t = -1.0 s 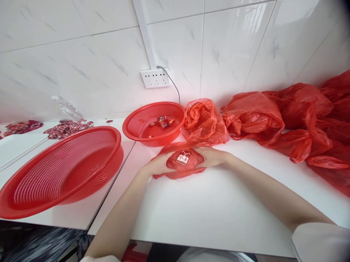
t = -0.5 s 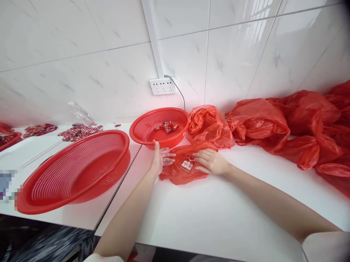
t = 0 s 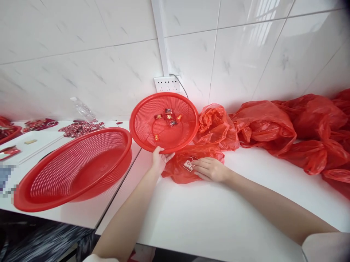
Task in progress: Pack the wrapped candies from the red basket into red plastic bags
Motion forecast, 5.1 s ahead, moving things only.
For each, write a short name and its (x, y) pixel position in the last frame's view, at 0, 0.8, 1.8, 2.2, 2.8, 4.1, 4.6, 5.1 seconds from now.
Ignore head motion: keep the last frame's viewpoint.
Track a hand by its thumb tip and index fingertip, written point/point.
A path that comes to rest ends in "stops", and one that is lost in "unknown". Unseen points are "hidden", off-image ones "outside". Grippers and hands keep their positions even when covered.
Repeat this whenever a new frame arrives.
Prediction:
red perforated plastic basket: (164, 122) (169, 100) (164, 107) (171, 103) (175, 109) (167, 103) (166, 106) (165, 104)
red wrapped candy: hidden hidden (191, 148) (195, 159) stops
red and orange wrapped candy: hidden hidden hidden (179, 143) (186, 140) hidden hidden hidden
dark brown and silver wrapped candy: hidden hidden hidden hidden hidden (188, 143) (187, 144) (186, 160)
left hand: (164, 148)/(167, 144) (179, 155)/(181, 146) (171, 151)/(175, 148) (176, 154)/(178, 148) (174, 152)/(178, 147) (173, 151)/(175, 145) (172, 150)/(174, 144) (177, 152)/(177, 144)
right hand: (196, 173)/(191, 169) (199, 165)/(193, 160) (198, 152)/(198, 156) (186, 148)/(177, 141) (186, 135)/(184, 134) (186, 149)/(179, 141) (187, 145)/(182, 148) (184, 144)/(180, 141)

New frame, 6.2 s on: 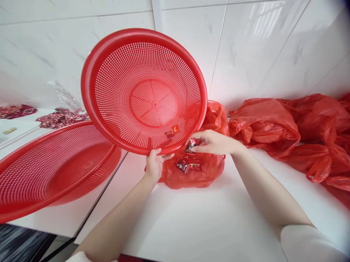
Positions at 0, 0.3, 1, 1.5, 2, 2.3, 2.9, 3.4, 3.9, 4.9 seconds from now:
red perforated plastic basket: (145, 93) (152, 96) (181, 92) (173, 92) (175, 100) (175, 99) (158, 99) (146, 97) (160, 73) (163, 112)
dark red wrapped candy: (192, 144) (188, 160) hidden hidden hidden hidden hidden hidden hidden hidden
red and gold wrapped candy: (169, 134) (169, 134) (188, 135) (199, 143) (202, 176) stops
red and orange wrapped candy: (176, 129) (176, 129) (176, 129) (176, 129) (185, 139) (184, 149) (184, 153) (187, 159) hidden hidden
left hand: (161, 148)/(162, 146) (165, 150)/(167, 147) (173, 155)/(177, 147) (173, 154)/(176, 148) (175, 155)/(177, 150) (174, 153)/(177, 147) (165, 148)/(170, 145) (160, 147)/(164, 146) (148, 145)/(160, 142) (157, 144)/(159, 141)
right hand: (193, 151)/(188, 149) (193, 139)/(188, 140) (186, 138)/(181, 132) (199, 150)/(192, 148) (188, 140)/(183, 130) (187, 156)/(178, 147) (189, 156)/(185, 155) (189, 141)/(190, 146) (200, 119)/(196, 123) (190, 130)/(183, 135)

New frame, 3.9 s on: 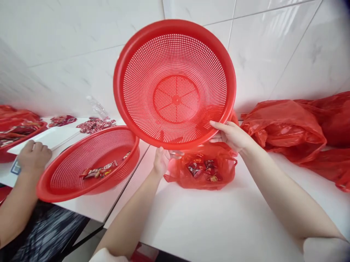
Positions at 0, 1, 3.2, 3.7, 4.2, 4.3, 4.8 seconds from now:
red perforated plastic basket: (174, 86) (177, 117) (58, 195) (84, 173) (86, 164) stops
red perforated plastic basket: (90, 163) (90, 163) hidden (174, 122) stops
red plastic bag: (203, 168) (203, 168) (203, 168) (203, 168) (196, 171) (199, 169) (206, 142)
left hand: (163, 146)/(174, 144) (171, 146)/(172, 143) unknown
right hand: (210, 122)/(206, 126) (200, 133)/(194, 137) (131, 173)/(128, 190) (114, 171)/(114, 177) (192, 165)/(188, 158) (214, 161)/(212, 147) (288, 85)/(287, 89)

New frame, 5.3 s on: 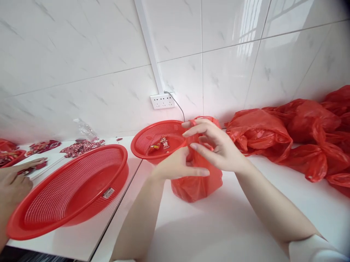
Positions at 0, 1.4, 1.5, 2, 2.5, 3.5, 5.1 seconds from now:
red plastic bag: (197, 178) (191, 165) (191, 166) (187, 170) (197, 168) (205, 176) (236, 181)
left hand: (207, 171)/(207, 147) (184, 140)/(192, 140) (185, 141)/(196, 144) (187, 145)/(185, 153) (187, 142)/(195, 143) (189, 150)/(177, 162) (162, 153)/(163, 145)
right hand: (196, 145)/(187, 138) (200, 160)/(199, 159) (197, 153)/(194, 147) (194, 160)/(179, 143) (191, 153)/(190, 154) (196, 149)/(200, 153) (249, 167)/(231, 171)

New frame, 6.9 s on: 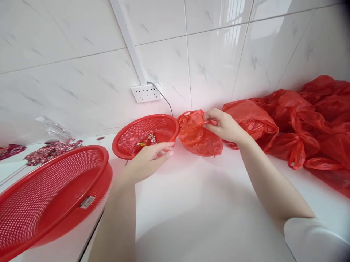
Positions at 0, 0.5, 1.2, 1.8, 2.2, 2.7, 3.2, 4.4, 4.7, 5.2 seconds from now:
red plastic bag: (196, 129) (157, 129) (168, 165) (170, 156) (179, 176) (194, 176) (181, 170) (185, 168) (188, 175) (186, 170)
red bag stuffed with spare bags: (201, 140) (202, 149) (197, 135) stops
left hand: (173, 154)/(175, 143) (150, 128)/(153, 131) (163, 157)/(160, 172) (136, 157)/(151, 140) (172, 152)/(180, 152) unknown
right hand: (208, 124)/(205, 124) (206, 152)/(197, 139) (195, 148)/(189, 148) (200, 143)/(198, 146) (197, 148)/(197, 153) (214, 151)/(217, 156) (190, 175)/(183, 173) (209, 167)/(211, 169) (189, 166)/(195, 168) (204, 167)/(191, 156)

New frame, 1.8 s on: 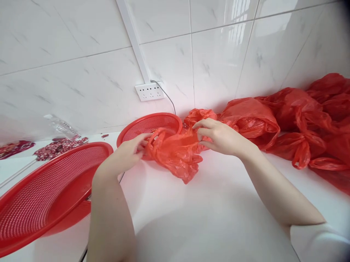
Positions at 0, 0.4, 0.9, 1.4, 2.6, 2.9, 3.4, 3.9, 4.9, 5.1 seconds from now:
red perforated plastic basket: (148, 130) (148, 130) (148, 130) (148, 130) (148, 130) (148, 130) (148, 130) (148, 130) (148, 130) (149, 137)
red plastic bag: (175, 151) (184, 169) (198, 170) (184, 166) (187, 164) (191, 171) (189, 166) (186, 172) (182, 170) (178, 173)
left hand: (141, 153)/(154, 137) (176, 148)/(183, 149) unknown
right hand: (203, 140)/(201, 144) (200, 145)/(200, 150) (217, 148)/(220, 153) (193, 172)/(186, 170) (211, 165)/(213, 166) (191, 163)/(197, 165) (207, 165)/(193, 154) (190, 167)/(186, 163) (182, 164)/(188, 165) (181, 166)/(180, 165)

